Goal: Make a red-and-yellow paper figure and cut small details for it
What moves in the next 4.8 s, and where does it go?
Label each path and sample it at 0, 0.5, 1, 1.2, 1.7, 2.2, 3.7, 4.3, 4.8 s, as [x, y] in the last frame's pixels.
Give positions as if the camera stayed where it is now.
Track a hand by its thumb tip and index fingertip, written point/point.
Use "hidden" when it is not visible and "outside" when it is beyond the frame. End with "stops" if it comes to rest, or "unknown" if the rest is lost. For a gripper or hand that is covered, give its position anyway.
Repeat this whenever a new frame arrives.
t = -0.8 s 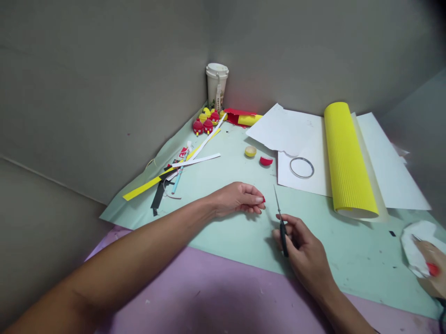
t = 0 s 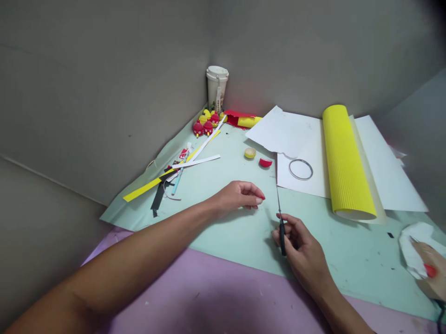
tiny red paper piece: [263, 199] [262, 196] [262, 196] [262, 197] [262, 198] [262, 198] [261, 197] [259, 190] [258, 190]
left hand: [266, 203]/[263, 200] [265, 197]/[261, 197] [265, 198]/[260, 196] [265, 199]/[261, 197] [267, 201]/[262, 199] [265, 201]/[261, 199] [265, 200]/[265, 195] [263, 192]/[257, 194] [262, 189]/[256, 194]
right hand: [276, 232]/[277, 217] [272, 237]/[272, 222] [270, 237]/[270, 222] [269, 237]/[270, 222] [270, 237]/[270, 222] [270, 238]/[270, 222] [275, 233]/[277, 218] [279, 234]/[277, 214] [277, 237]/[272, 218]

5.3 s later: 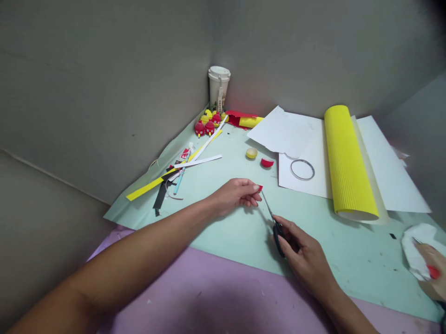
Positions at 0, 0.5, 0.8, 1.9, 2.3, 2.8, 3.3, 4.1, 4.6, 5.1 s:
left hand: [265, 188]/[259, 194] [265, 188]/[258, 193] [265, 189]/[258, 194] [260, 190]/[256, 192] [260, 190]/[256, 191] [261, 189]/[256, 192] [260, 190]/[256, 192] [262, 189]/[257, 191] [259, 188]/[256, 190] [256, 185]/[254, 187]

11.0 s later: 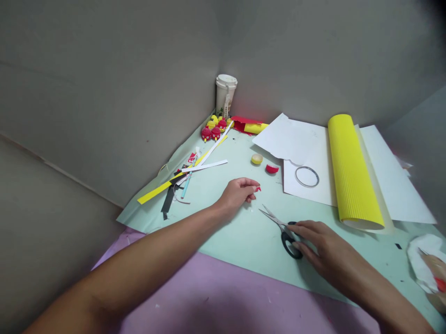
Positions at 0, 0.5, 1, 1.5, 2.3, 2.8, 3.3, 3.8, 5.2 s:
tiny red paper piece: [258, 188] [256, 185] [261, 189] [261, 189] [260, 190] [261, 191] [261, 191] [261, 173] [249, 172]
left hand: [257, 190]/[259, 187] [257, 185]/[254, 182] [260, 194]/[260, 191] [261, 189]/[258, 195] [261, 190]/[259, 195] [261, 193]/[258, 195] [262, 192]/[259, 196] [267, 203]/[260, 204] unknown
right hand: [295, 239]/[284, 227] [259, 187]/[259, 188] [263, 186]/[262, 191] [265, 185]/[261, 191] [263, 189]/[263, 194] [264, 188]/[264, 194] [262, 189]/[263, 197] [262, 171]/[263, 178] [179, 180]/[180, 181]

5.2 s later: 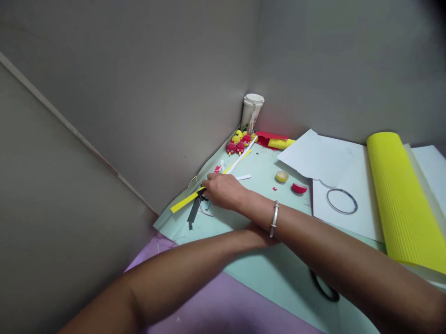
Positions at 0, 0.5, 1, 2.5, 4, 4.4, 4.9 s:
tapered black paper strip: [202, 192] [202, 193] [228, 165] [291, 212] [296, 220] [297, 220] [298, 213]
right hand: [207, 191]/[207, 191] [206, 191]/[203, 194] [229, 167]/[230, 172] [299, 222]/[297, 214] [301, 220]/[300, 216] [302, 219]/[301, 214] [312, 215]/[310, 211]

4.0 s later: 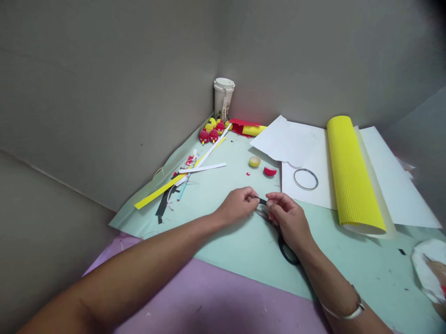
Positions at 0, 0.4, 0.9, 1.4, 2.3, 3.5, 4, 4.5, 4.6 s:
black-handled scissors: [283, 244] [283, 244] [283, 244] [284, 228] [277, 227] [265, 209] stops
tapered black paper strip: [263, 201] [263, 202] [264, 195] [263, 192] [260, 185] [255, 180] stops
left hand: [260, 202]/[257, 203] [259, 203]/[258, 204] [256, 197]/[256, 199] [255, 194]/[254, 197] [253, 188]/[252, 190] [249, 184]/[248, 188] stops
right hand: [267, 201]/[267, 198] [269, 200]/[268, 196] [276, 195]/[276, 192] [294, 237]/[290, 225] [289, 239]/[278, 231] [269, 215]/[259, 206] stops

